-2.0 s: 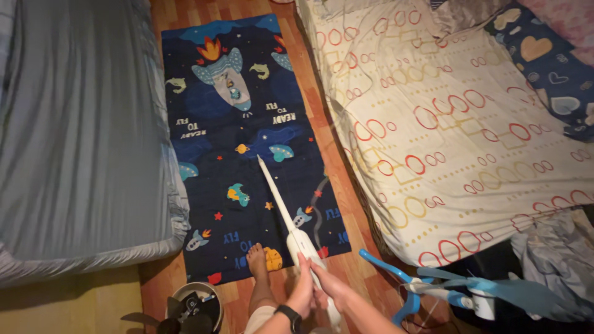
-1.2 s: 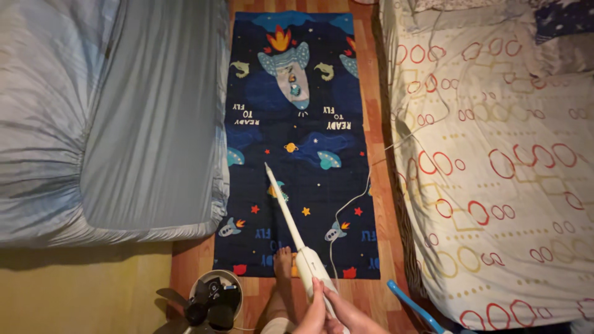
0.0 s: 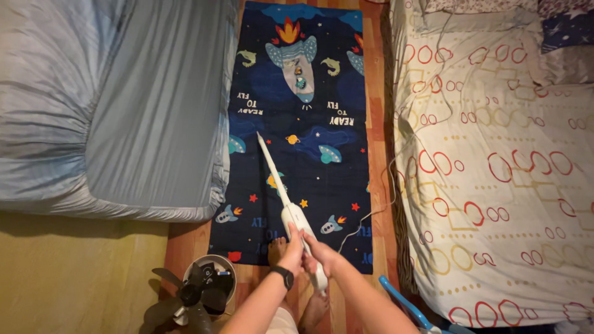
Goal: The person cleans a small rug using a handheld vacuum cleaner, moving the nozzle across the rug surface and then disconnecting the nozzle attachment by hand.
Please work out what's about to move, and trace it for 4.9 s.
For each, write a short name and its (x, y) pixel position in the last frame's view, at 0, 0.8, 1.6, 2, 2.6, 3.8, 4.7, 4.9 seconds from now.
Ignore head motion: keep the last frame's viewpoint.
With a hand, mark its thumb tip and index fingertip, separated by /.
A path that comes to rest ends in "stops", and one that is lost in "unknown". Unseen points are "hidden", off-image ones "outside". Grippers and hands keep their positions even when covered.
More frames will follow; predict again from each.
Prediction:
white handheld vacuum cleaner: (293, 216) (279, 199) (308, 222) (346, 254) (297, 203) (286, 182) (297, 202) (292, 208)
left hand: (293, 226)/(311, 235) (273, 208)/(291, 214) (307, 230)/(321, 244) (343, 266)/(355, 287) (292, 211)/(304, 219) (283, 196)/(295, 208) (293, 212)/(302, 225) (291, 221)/(288, 231)
right hand: (303, 233)/(303, 254) (289, 215)/(282, 230) (316, 239)/(310, 258) (351, 274)/(338, 288) (303, 223)/(302, 238) (286, 200)/(279, 211) (295, 223)/(289, 234) (287, 232)/(279, 244)

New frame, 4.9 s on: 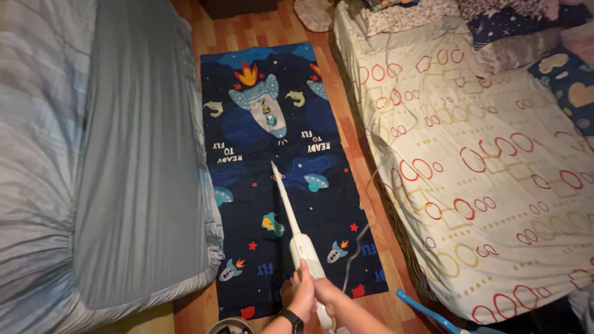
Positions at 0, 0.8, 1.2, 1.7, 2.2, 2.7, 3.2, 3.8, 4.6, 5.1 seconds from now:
white handheld vacuum cleaner: (302, 247) (322, 233) (311, 240) (304, 241) (299, 230) (326, 257) (345, 255) (374, 277) (398, 293) (372, 289)
left hand: (305, 261)/(304, 272) (317, 240)/(331, 260) (316, 258)/(324, 264) (304, 257)/(318, 268) (301, 241)/(315, 255) (334, 274)/(341, 278) (355, 266)/(364, 279) (383, 292)/(389, 300) (401, 309)/(405, 317) (377, 313)/(384, 319)
right hand: (304, 274)/(300, 289) (322, 251)/(315, 263) (324, 262)/(312, 276) (312, 263)/(302, 276) (306, 245)/(297, 260) (338, 278)/(329, 298) (355, 275)/(354, 293) (380, 296)/(374, 315) (404, 317)/outside (380, 317)/outside

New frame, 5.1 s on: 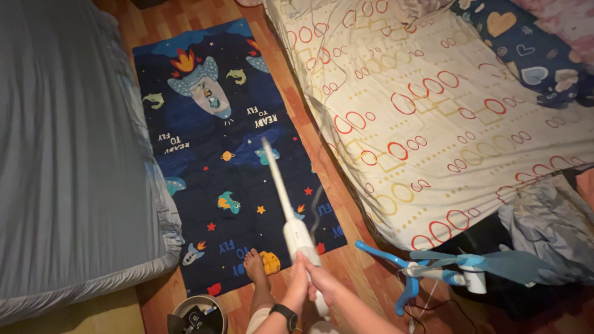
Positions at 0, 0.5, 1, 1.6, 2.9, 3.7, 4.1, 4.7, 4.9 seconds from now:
white handheld vacuum cleaner: (296, 233) (314, 230) (291, 234) (315, 239) (310, 247) (344, 281) (370, 284) (403, 295) (404, 299)
left hand: (298, 252)/(311, 258) (314, 243)/(326, 252) (285, 246)/(301, 261) (315, 248)/(333, 270) (304, 255)/(329, 282) (354, 289)/(375, 325) (354, 294)/(390, 309) (390, 301)/(433, 326) (395, 303)/outside
right hand: (305, 256)/(299, 276) (321, 251)/(316, 267) (300, 251)/(305, 272) (327, 258)/(332, 279) (318, 268)/(320, 292) (361, 309)/(354, 330) (389, 305)/(388, 324) (418, 318)/outside (420, 326)/outside

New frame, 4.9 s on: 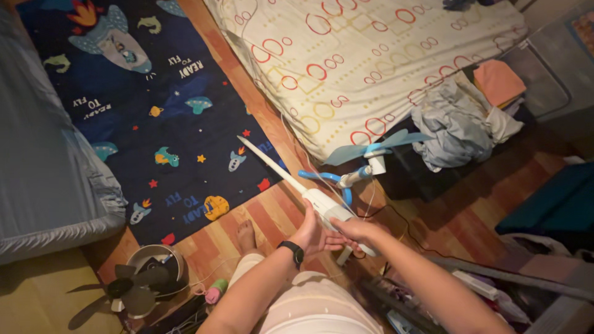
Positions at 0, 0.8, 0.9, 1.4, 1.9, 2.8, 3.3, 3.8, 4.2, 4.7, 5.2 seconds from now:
white handheld vacuum cleaner: (316, 199) (300, 208) (306, 212) (286, 208) (260, 202) (235, 188) (236, 176) (234, 179) (222, 166) (226, 164) (256, 187)
left hand: (303, 200)/(344, 223) (304, 203)/(332, 237) (312, 209)/(338, 244) (290, 206)/(319, 236) (263, 200)/(279, 220) (246, 189)/(251, 209) (251, 180)/(253, 197) (246, 185)/(248, 206) (228, 167)/(233, 178) (236, 173)/(244, 191) (268, 196)/(274, 208)
right hand: (331, 219)/(343, 237) (321, 230)/(323, 251) (327, 235)/(330, 255) (306, 228)/(318, 250) (279, 219)/(283, 239) (254, 206)/(256, 226) (260, 192)/(256, 211) (253, 196)/(251, 214) (240, 184)/(232, 198) (243, 182)/(237, 197) (273, 206)/(278, 229)

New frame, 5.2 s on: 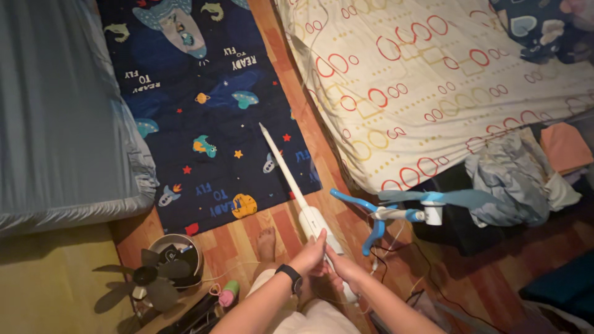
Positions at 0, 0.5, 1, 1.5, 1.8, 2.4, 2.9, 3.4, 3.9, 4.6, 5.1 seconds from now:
white handheld vacuum cleaner: (311, 218) (310, 212) (305, 209) (298, 208) (298, 209) (297, 206) (340, 240) (328, 252) (275, 232) (205, 193) (230, 206)
left hand: (323, 231)/(323, 241) (319, 223)/(324, 241) (317, 224)/(320, 244) (310, 221)/(313, 239) (309, 223)/(312, 241) (307, 218)/(311, 235) (349, 253)/(353, 276) (352, 265)/(360, 292) (288, 242)/(301, 256) (219, 207)/(230, 214) (250, 212)/(256, 227)
right hand: (327, 243)/(328, 270) (323, 234)/(322, 258) (319, 233)/(317, 258) (312, 231)/(310, 255) (311, 233)/(310, 257) (312, 228)/(310, 252) (359, 270)/(356, 296) (354, 284)/(364, 310) (295, 254)/(305, 271) (221, 207)/(230, 225) (248, 220)/(256, 240)

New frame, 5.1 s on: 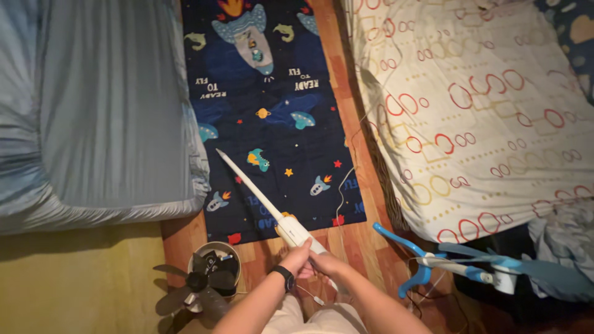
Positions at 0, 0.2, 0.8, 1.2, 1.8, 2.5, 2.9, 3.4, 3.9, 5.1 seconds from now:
white handheld vacuum cleaner: (291, 228) (307, 236) (362, 269) (350, 261) (306, 223) (267, 185) (310, 178) (314, 171) (310, 163) (348, 228)
left hand: (310, 238)/(311, 253) (330, 251)/(328, 265) (394, 298)/(387, 314) (374, 283)/(373, 290) (323, 242)/(325, 246) (277, 197)/(283, 205) (315, 199)/(309, 199) (314, 188)/(317, 190) (319, 183)/(311, 179) (361, 258)/(339, 243)
right hand: (308, 247)/(314, 268) (326, 257)/(330, 282) (388, 312)/(391, 331) (372, 297)/(374, 313) (322, 243)/(325, 266) (279, 201)/(282, 220) (316, 201)/(306, 215) (317, 189)/(307, 204) (316, 182)/(313, 198) (353, 251)/(344, 266)

